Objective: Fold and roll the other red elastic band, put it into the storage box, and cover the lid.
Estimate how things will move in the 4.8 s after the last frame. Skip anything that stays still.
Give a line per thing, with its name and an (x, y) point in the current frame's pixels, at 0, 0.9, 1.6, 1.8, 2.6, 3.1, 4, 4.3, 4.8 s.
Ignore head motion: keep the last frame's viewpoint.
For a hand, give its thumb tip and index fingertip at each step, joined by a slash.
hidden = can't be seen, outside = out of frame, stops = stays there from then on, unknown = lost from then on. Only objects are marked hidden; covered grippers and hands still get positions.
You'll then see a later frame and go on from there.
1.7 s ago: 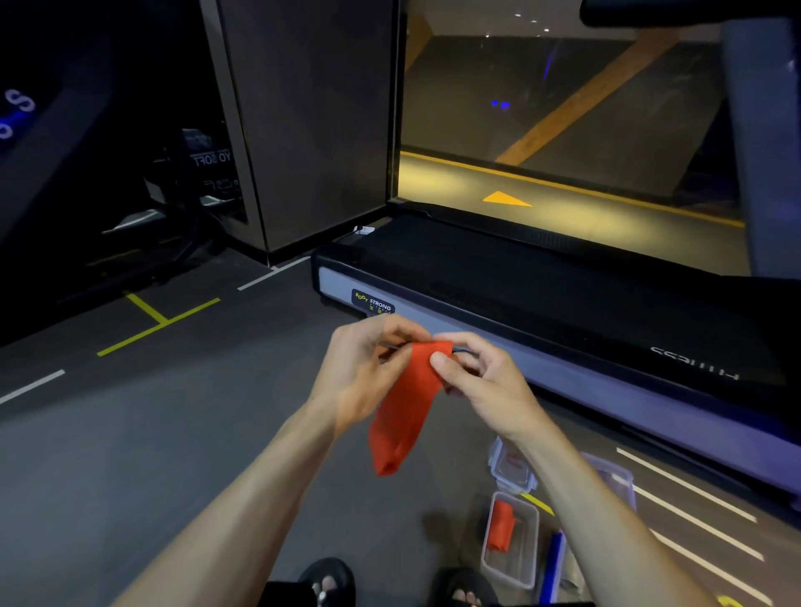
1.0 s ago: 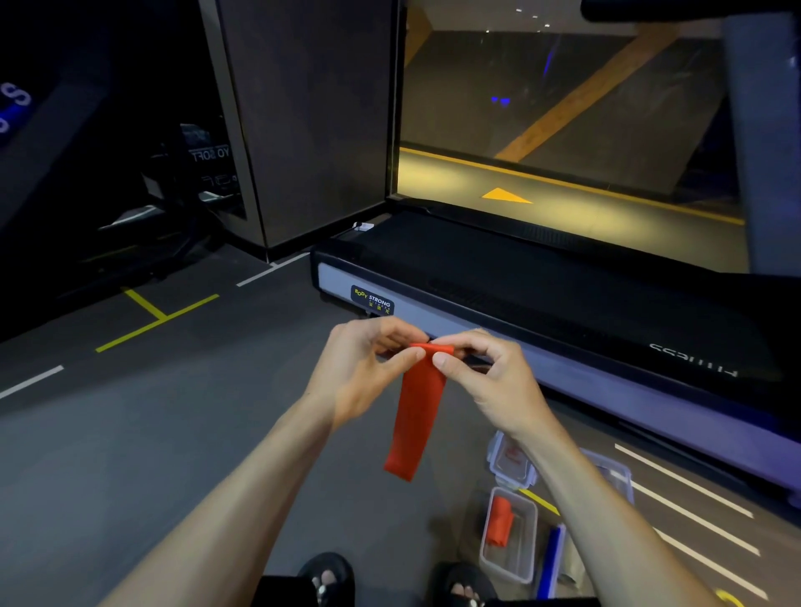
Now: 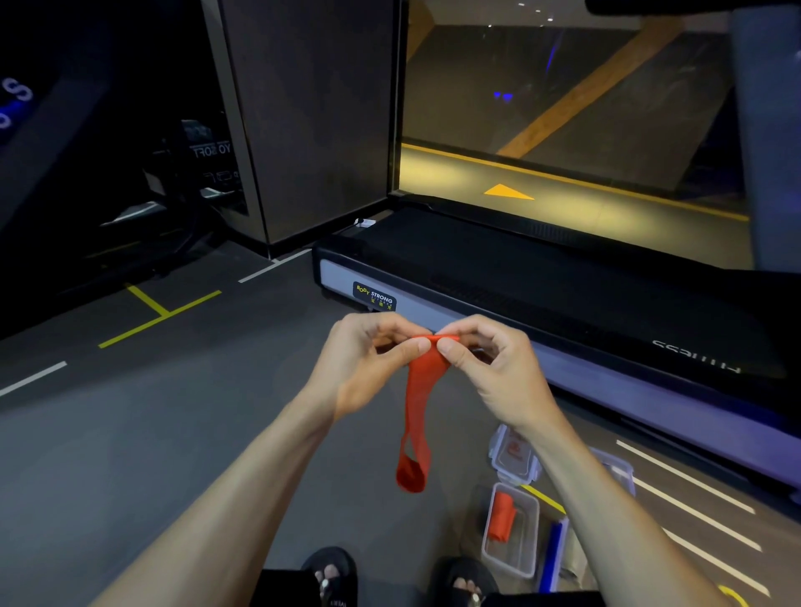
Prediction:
red elastic band: (418, 403) (420, 408) (426, 424) (419, 416) (410, 411) (413, 421) (400, 408) (401, 418) (407, 413)
left hand: (426, 344)/(428, 340) (420, 339)/(425, 340) (418, 358)/(428, 354) (417, 364)/(431, 362) (436, 362)/(429, 377) (436, 349)/(433, 370) (426, 353)/(416, 374) (430, 356)/(427, 378) (436, 368)/(427, 380)
right hand: (440, 344)/(438, 341) (436, 347)/(436, 338) (434, 363)/(436, 351) (430, 367)/(429, 347) (440, 354)/(445, 356) (440, 347)/(446, 352) (433, 358)/(430, 361) (435, 353)/(438, 359) (439, 353)/(443, 356)

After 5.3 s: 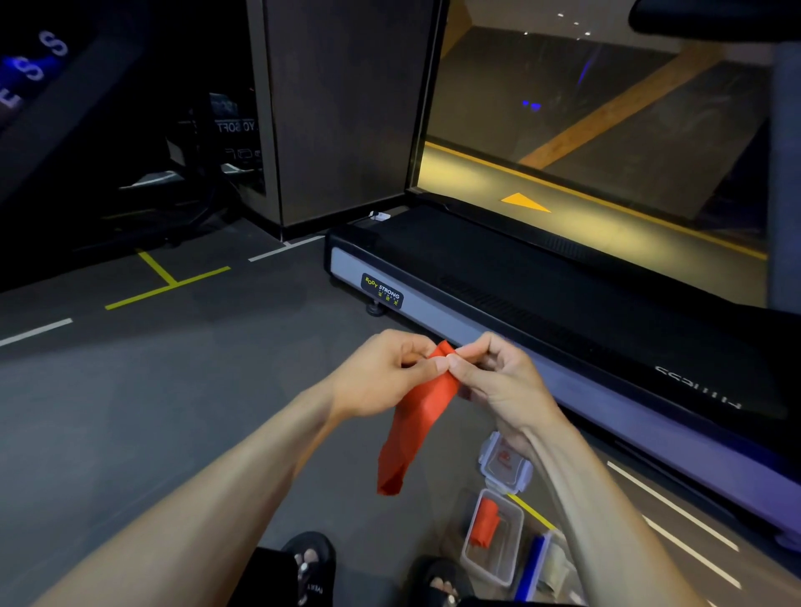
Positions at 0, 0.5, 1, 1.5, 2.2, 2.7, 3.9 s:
red elastic band: (414, 413) (406, 428) (413, 416) (411, 423) (407, 408) (401, 414) (407, 396)
left hand: (450, 361)/(427, 377) (444, 351)/(428, 375) (439, 359)/(429, 383) (443, 362)/(419, 382) (440, 370)/(428, 385) (438, 362)/(418, 384) (435, 365)/(411, 384)
right hand: (443, 363)/(458, 363) (437, 373)/(435, 359) (445, 355)/(441, 361) (434, 378)/(443, 370) (454, 361)/(457, 361) (447, 370)/(458, 365) (452, 364)/(453, 361)

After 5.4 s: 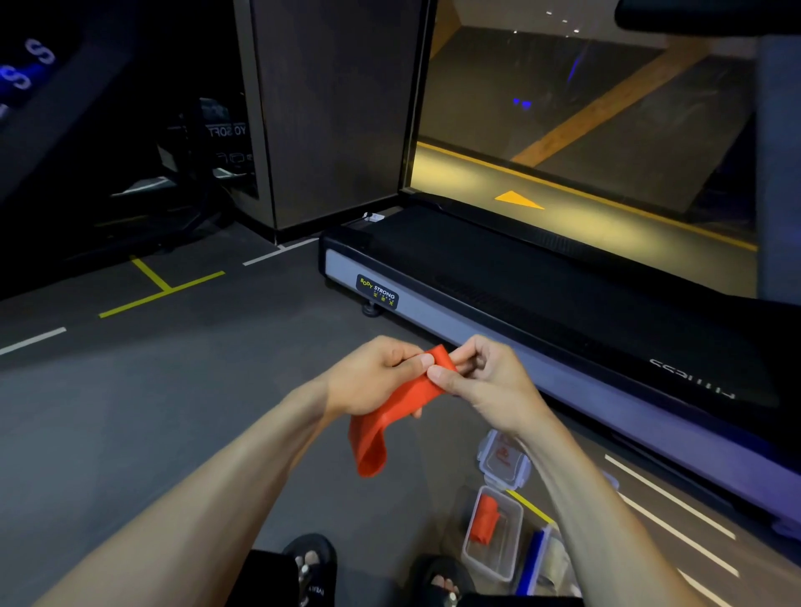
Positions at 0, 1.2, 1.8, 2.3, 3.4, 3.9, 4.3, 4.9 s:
left hand: (429, 357)/(422, 389) (430, 381)/(421, 395) (433, 376)/(421, 393) (424, 374)/(410, 391) (432, 377)/(422, 402) (428, 383)/(418, 406) (438, 381)/(435, 408) (424, 383)/(408, 402)
right hand: (426, 374)/(446, 369) (436, 366)/(430, 377) (419, 387)/(444, 383) (428, 373)/(422, 374) (407, 385)/(418, 375) (431, 376)/(437, 381) (417, 388)/(450, 382) (427, 383)/(415, 376)

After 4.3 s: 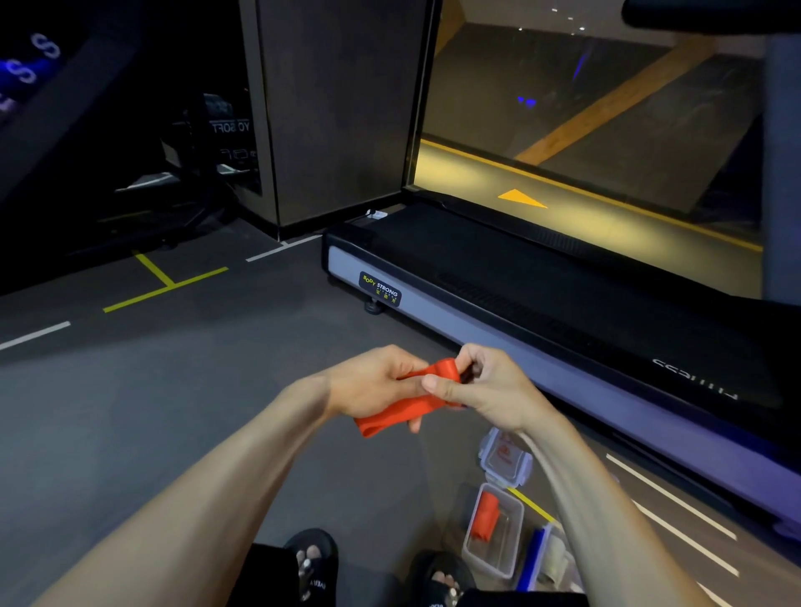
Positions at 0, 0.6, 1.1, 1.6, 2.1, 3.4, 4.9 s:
red elastic band: (411, 403) (407, 396) (412, 393) (410, 394) (420, 386) (428, 375) (439, 342)
left hand: (442, 377)/(439, 404) (428, 380)/(412, 399) (432, 370)/(418, 393) (427, 374)/(418, 398) (428, 372)/(412, 395) (427, 372)/(419, 392) (435, 356)/(452, 335)
right hand: (421, 384)/(454, 379) (431, 379)/(419, 372) (427, 378)/(442, 377) (413, 392)/(435, 380) (436, 376)/(436, 373) (419, 394)/(441, 373) (447, 339)/(434, 344)

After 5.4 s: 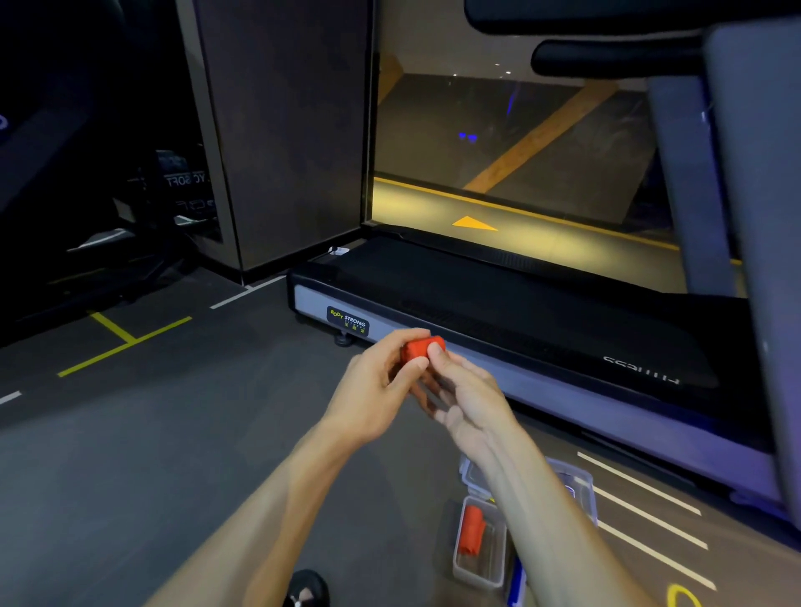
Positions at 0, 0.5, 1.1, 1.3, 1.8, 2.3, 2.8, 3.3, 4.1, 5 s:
red elastic band: (423, 349) (510, 386) (511, 471) (499, 511) (492, 514) (485, 515) stops
small clear lid with red writing: (476, 477) (476, 477) (476, 477) (476, 477) (476, 477) (476, 477) (483, 471) (489, 478) (481, 550) (459, 532)
small clear storage box: (481, 543) (481, 543) (481, 543) (481, 543) (479, 549) (479, 552) (479, 561) (479, 561) (479, 561) (458, 540)
left hand: (424, 359)/(431, 334) (512, 413)/(508, 377) (461, 471)/(465, 460) (439, 510)/(441, 511) (468, 523)/(462, 513) (469, 520)/(468, 513) (467, 473)/(466, 483) (466, 485)/(465, 490) (466, 514)/(467, 498) (448, 501)/(448, 485)
right hand: (425, 350)/(418, 348) (502, 385)/(496, 376) (508, 485)/(518, 476) (496, 528)/(505, 520) (492, 517)/(489, 515) (494, 522)/(495, 525) (501, 495)/(492, 492) (514, 474)/(506, 482) (512, 537)/(510, 537) (490, 506)/(495, 512)

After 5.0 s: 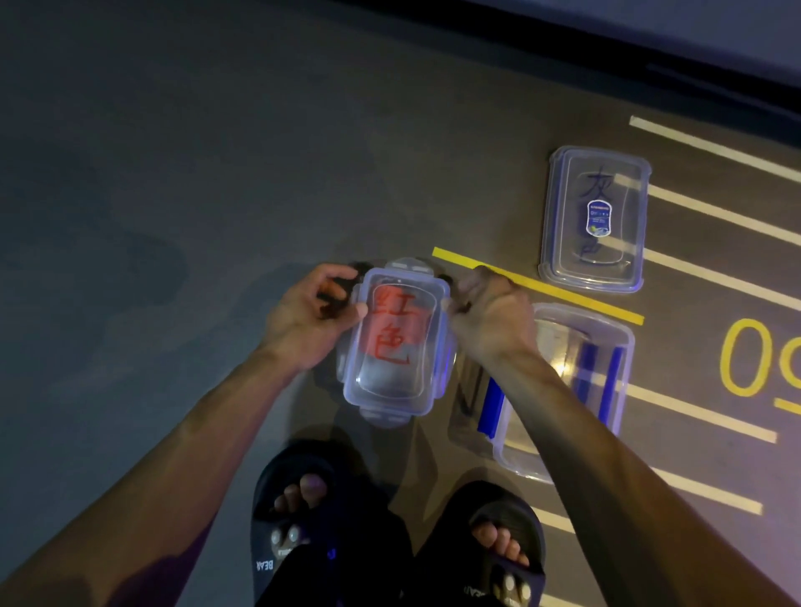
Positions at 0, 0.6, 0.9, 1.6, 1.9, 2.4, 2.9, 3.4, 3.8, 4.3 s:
large clear lid with blue sticker: (596, 219) (596, 219) (596, 219) (596, 219) (596, 219) (598, 219) (656, 255) (567, 382) (559, 387) (551, 386)
left hand: (365, 306)/(359, 279) (364, 310)/(368, 269) (365, 312)/(401, 276) (383, 419)/(381, 313) (412, 378)/(385, 270) (571, 271)/(557, 255) (612, 307)/(614, 278) (538, 405)/(498, 426) (527, 410)/(488, 425) (533, 370)/(508, 348)
right hand: (449, 293)/(460, 294) (438, 294)/(445, 306) (440, 298)/(438, 310) (441, 301)/(436, 311) (461, 306)/(449, 300) (638, 289)/(630, 284) (719, 317)/(687, 324) (633, 414)/(619, 427) (619, 421)/(624, 432) (610, 408)/(610, 403)

